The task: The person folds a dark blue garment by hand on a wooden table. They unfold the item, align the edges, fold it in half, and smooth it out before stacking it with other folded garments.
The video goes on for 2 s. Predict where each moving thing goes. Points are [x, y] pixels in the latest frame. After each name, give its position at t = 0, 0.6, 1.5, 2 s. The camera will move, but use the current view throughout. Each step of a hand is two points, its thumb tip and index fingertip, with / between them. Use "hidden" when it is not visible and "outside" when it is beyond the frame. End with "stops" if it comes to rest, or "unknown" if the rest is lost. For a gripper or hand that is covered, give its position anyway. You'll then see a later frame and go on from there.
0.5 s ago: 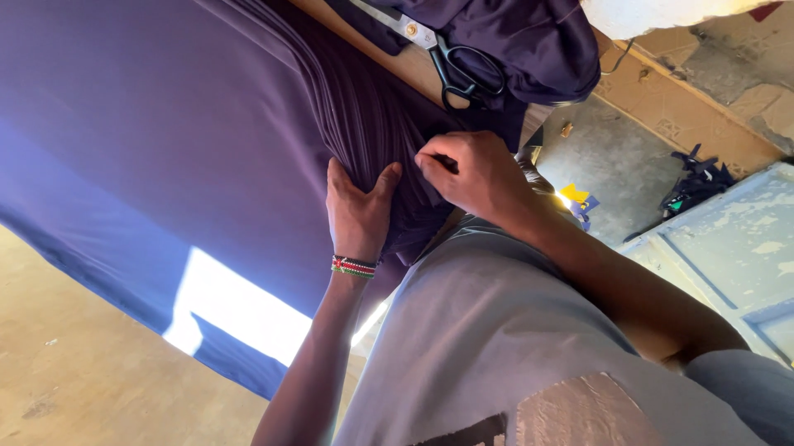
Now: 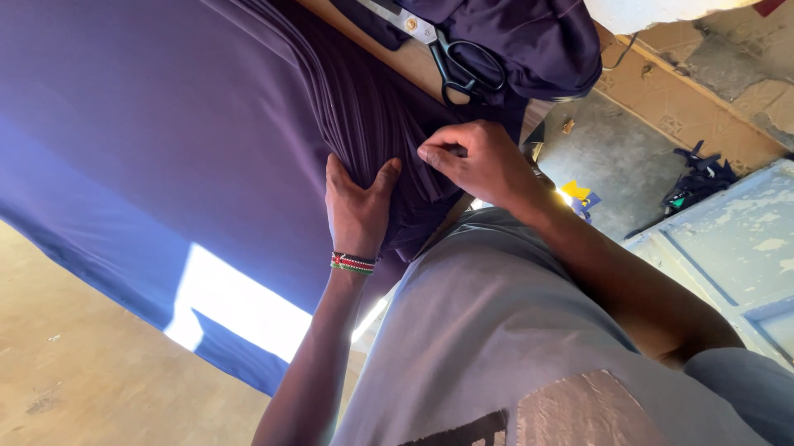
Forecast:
right hand: [422, 147]/[419, 153] [431, 154]/[423, 135] [418, 158]/[417, 153] [412, 161]/[412, 152]

